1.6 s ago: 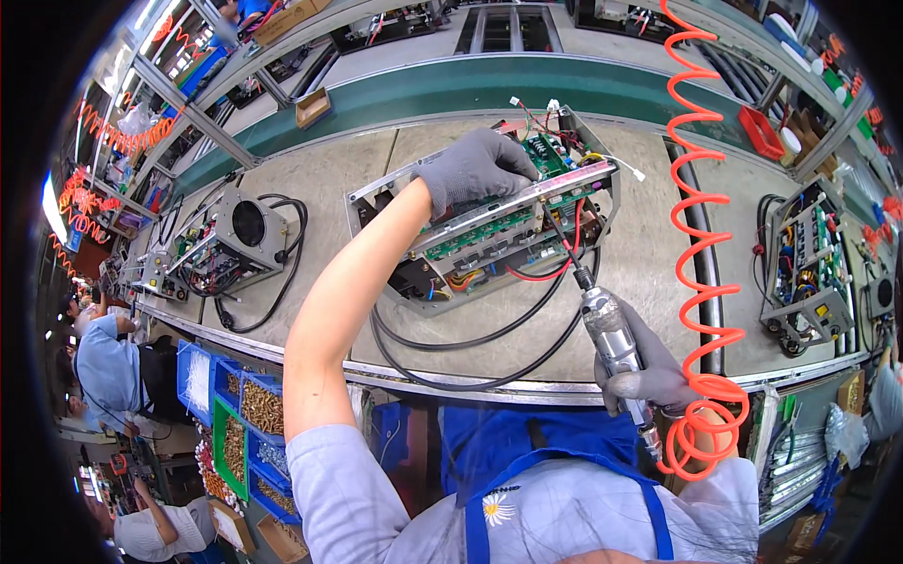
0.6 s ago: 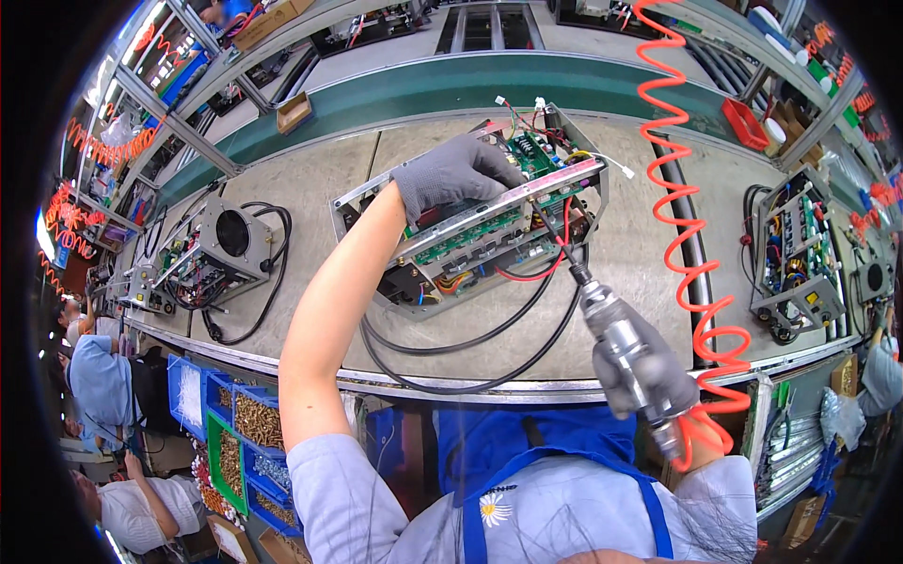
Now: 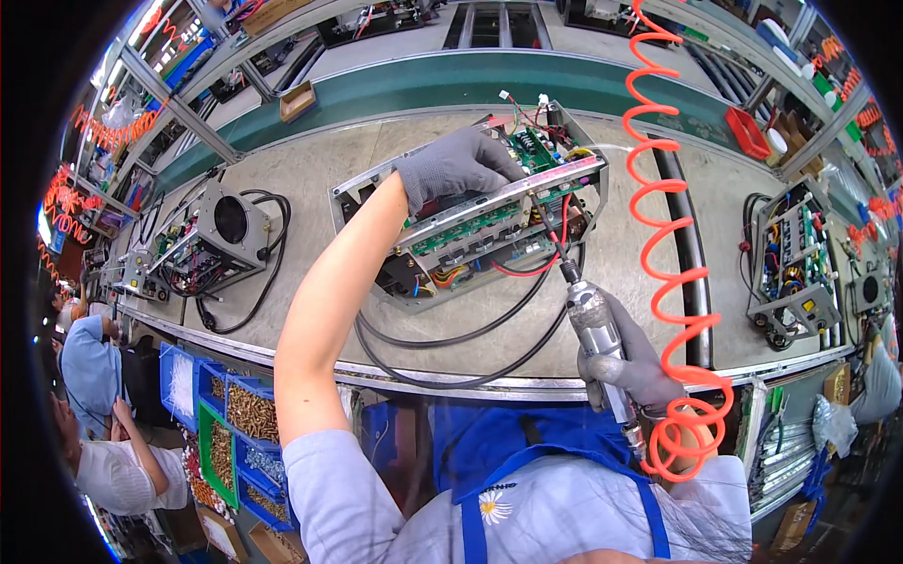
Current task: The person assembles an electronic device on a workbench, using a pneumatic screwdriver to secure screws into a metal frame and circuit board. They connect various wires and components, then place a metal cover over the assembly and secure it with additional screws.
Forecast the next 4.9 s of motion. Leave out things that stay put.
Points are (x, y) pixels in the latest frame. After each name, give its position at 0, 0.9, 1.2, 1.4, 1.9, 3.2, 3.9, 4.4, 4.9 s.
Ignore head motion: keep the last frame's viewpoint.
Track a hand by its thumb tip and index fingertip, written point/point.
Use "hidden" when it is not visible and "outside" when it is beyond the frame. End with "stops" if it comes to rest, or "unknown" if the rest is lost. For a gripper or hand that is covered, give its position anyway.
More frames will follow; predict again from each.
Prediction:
silver pneumatic screwdriver: (597, 333) (621, 368) (626, 381) (632, 379) (647, 367) (577, 391) (567, 384) (540, 377) (491, 382)
left hand: (502, 195)/(518, 181) (514, 178)/(527, 164) (511, 196)/(522, 185) (505, 248)/(524, 236) (511, 334)/(508, 312) (260, 452)/(258, 446) (234, 465)/(231, 453) (326, 329)/(335, 304) (383, 235)/(396, 219)
right hand: (590, 369)/(585, 292) (617, 406)/(611, 332) (636, 389)/(612, 360) (650, 363)/(624, 376) (665, 362)/(637, 365) (578, 425)/(566, 379) (565, 432)/(563, 368) (540, 432)/(522, 353) (486, 435)/(475, 364)

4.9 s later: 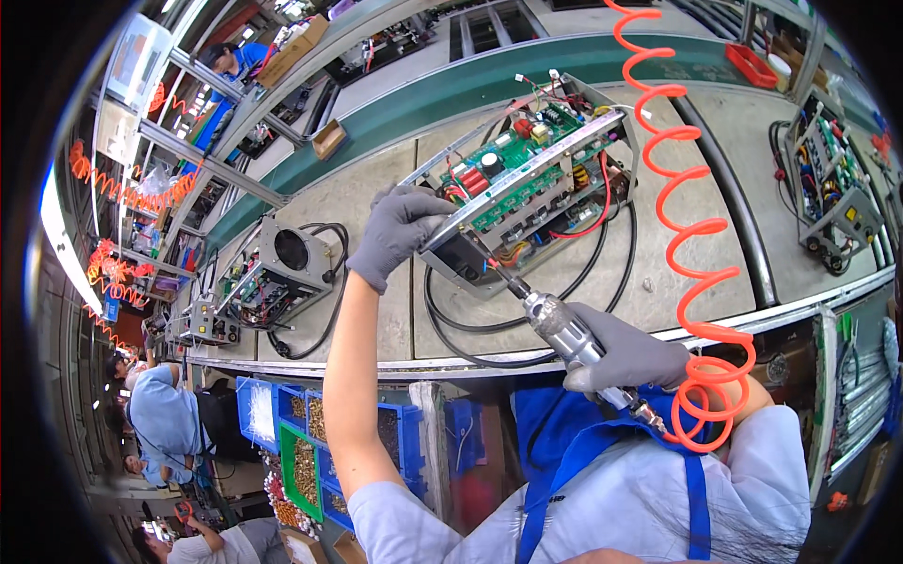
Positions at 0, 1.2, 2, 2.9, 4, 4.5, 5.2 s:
silver pneumatic screwdriver: (567, 336) (567, 338) (553, 347) (691, 230) (662, 213) (649, 216) (426, 257)
electronic chassis with top rails: (525, 186) (527, 186) (525, 187) (520, 187) (508, 190) (498, 199) (309, 255)
gray pallet board: (578, 261) (578, 261) (578, 261) (578, 261) (575, 246) (567, 254) (386, 265)
left hand: (441, 224)/(450, 208) (431, 227)/(450, 210) (433, 225)/(449, 210) (489, 242)/(423, 225) (458, 237)/(408, 228) (442, 246)/(390, 242) (444, 313)/(398, 302)
right hand: (571, 387)/(550, 325) (592, 345)/(538, 346) (546, 362)/(533, 352) (686, 249)/(687, 235) (662, 227)/(651, 217) (655, 219)/(643, 225) (573, 240)/(583, 227)

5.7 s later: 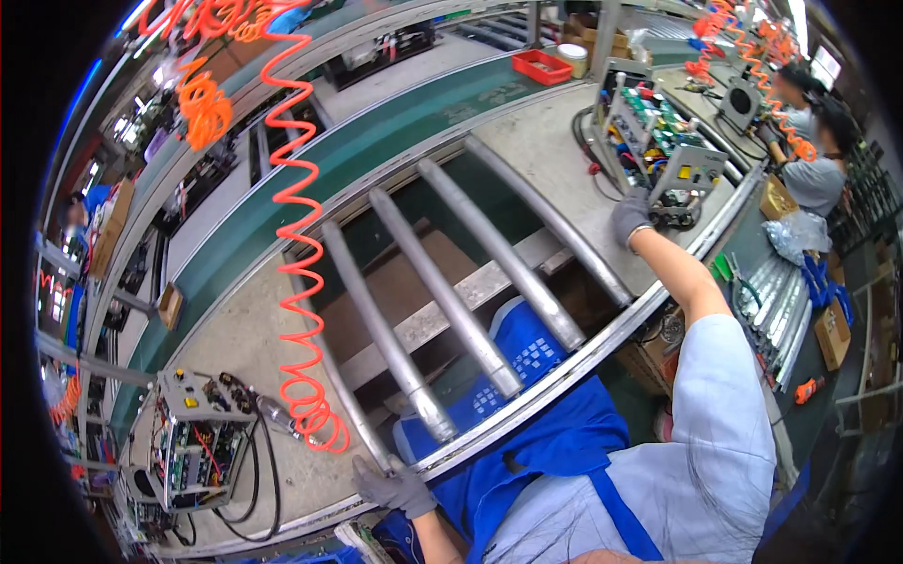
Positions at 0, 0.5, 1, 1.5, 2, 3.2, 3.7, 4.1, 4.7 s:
silver pneumatic screwdriver: (278, 415) (278, 415) (274, 436) (367, 545) (665, 383) (511, 283) stops
electronic chassis with exposed green board: (655, 141) (612, 167) (355, 390) (283, 524) (381, 298) (360, 294) (364, 287) (387, 297) (380, 308)
gray pallet board: (600, 162) (553, 208) (402, 332) (400, 382) stops
left hand: (392, 455)/(356, 459) (378, 443)/(322, 455) (273, 470)/(298, 466) outside (476, 386)/(379, 404) (363, 415)/(328, 415) (356, 407)/(322, 407) (352, 471)/(322, 468) (354, 456)/(321, 467)
right hand: (632, 217)/(636, 215) (579, 260)/(588, 256) (383, 440)/(353, 410) (376, 535)/(343, 499) (682, 314)/(669, 256) (470, 242)/(464, 207) (451, 241)/(446, 237) (475, 267)/(480, 263) (468, 273)/(469, 265)

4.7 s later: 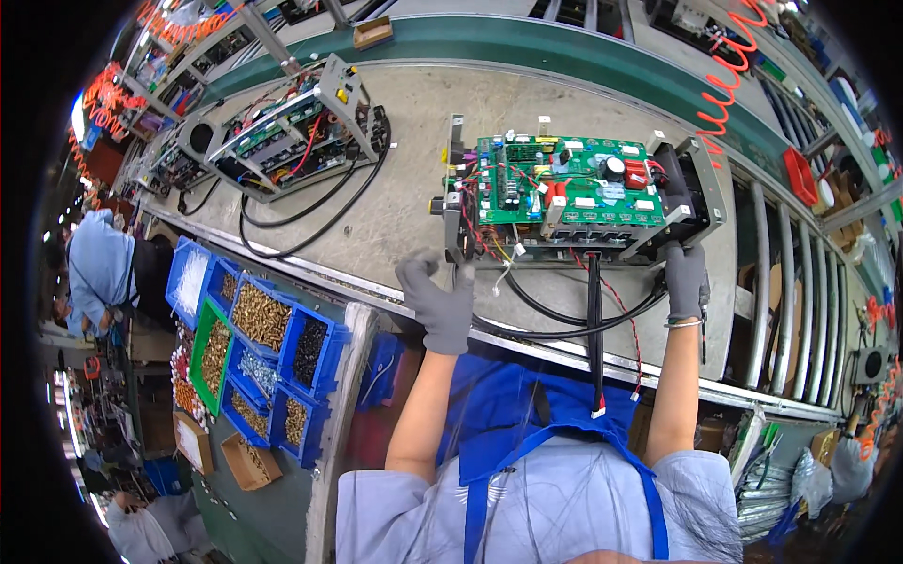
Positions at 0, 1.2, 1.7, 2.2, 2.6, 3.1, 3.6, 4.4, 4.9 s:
left hand: (475, 267)/(436, 248) (493, 251)/(460, 210) (488, 241)/(454, 208) (483, 233)/(467, 212) (498, 243)/(455, 205) (479, 269)/(439, 244) (475, 284)/(471, 271) (468, 164)/(470, 144) (468, 128)/(474, 110)
right hand: (670, 241)/(670, 238) (664, 274)/(688, 252) (536, 316)/(529, 296) (500, 263)/(503, 255) (508, 267)/(519, 270) (540, 286)/(556, 254) (544, 269)/(550, 270) (479, 242)/(493, 239) (510, 147)/(516, 145)

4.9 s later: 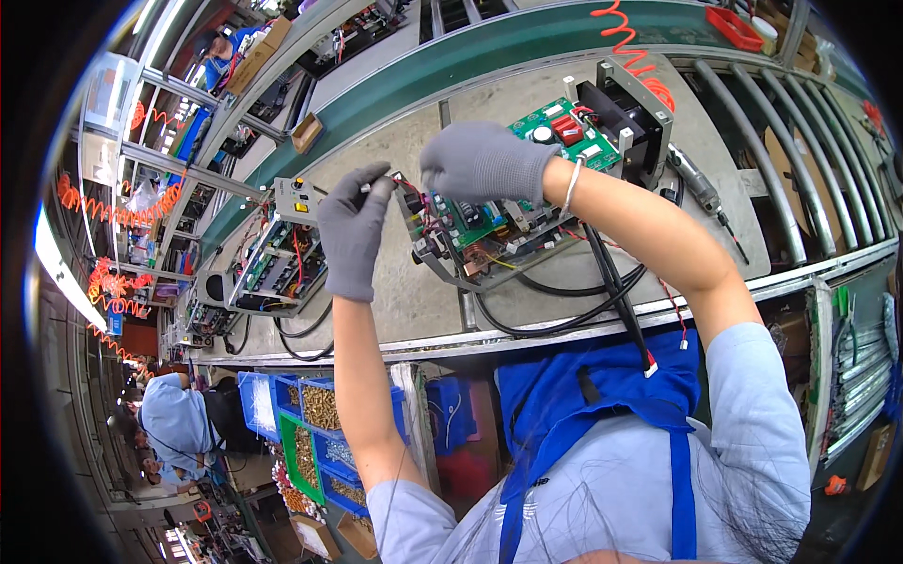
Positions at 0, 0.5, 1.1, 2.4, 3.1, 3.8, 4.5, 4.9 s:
electronic chassis with exposed green board: (543, 176) (544, 164) (523, 174) (523, 174) (523, 174) (542, 167) stops
left hand: (391, 185)/(389, 167) (454, 201)/(430, 151) (432, 186)/(426, 151) (504, 264)/(480, 259) (457, 238)/(450, 233) (428, 206)/(424, 194) (432, 199)/(421, 183) (430, 203)/(417, 192)
right hand: (433, 180)/(441, 173) (420, 157)/(427, 154) (529, 271)/(532, 244) (448, 173)/(450, 156) (475, 257)/(445, 201) (467, 251)/(460, 236) stops

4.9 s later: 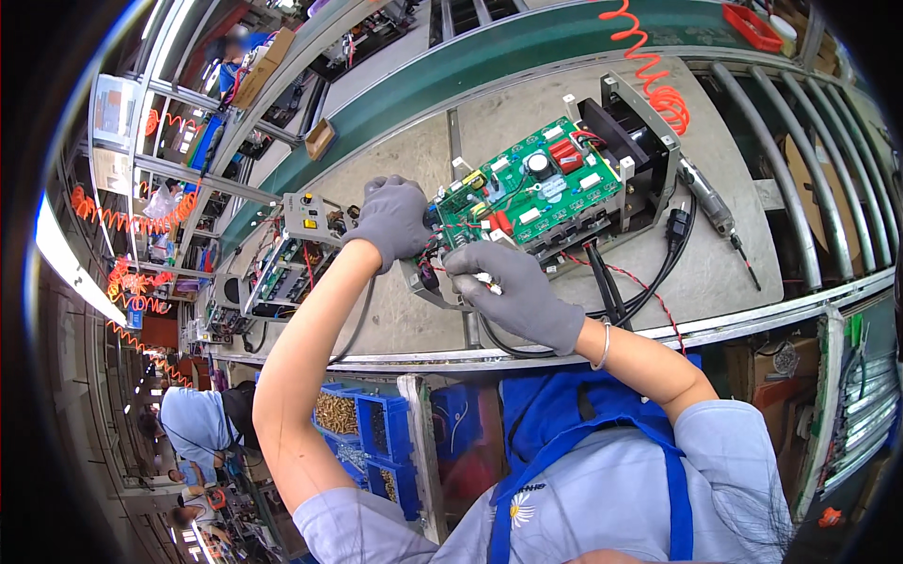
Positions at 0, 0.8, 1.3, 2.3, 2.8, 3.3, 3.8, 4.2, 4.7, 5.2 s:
electronic chassis with exposed green board: (539, 188) (536, 192) (535, 192) (541, 201) (542, 205) (542, 205) (542, 205) (542, 205) (575, 185) (573, 185)
left hand: (429, 227)/(417, 215) (421, 219)/(410, 205) (425, 225)/(416, 211) (440, 198)/(424, 188) (434, 234)/(430, 197) (448, 249)/(447, 230) (475, 146)/(461, 140) (384, 257)/(323, 242) (490, 282)/(488, 271) (496, 272)/(501, 264)
right hand: (463, 279)/(455, 266) (465, 269)/(456, 257) (458, 269)/(452, 256) (468, 247)/(468, 231) (426, 207)/(431, 198) (437, 187)/(433, 173) (486, 163)/(476, 121) (704, 197)/(724, 165) (534, 292)/(536, 276) (508, 293)/(511, 283)

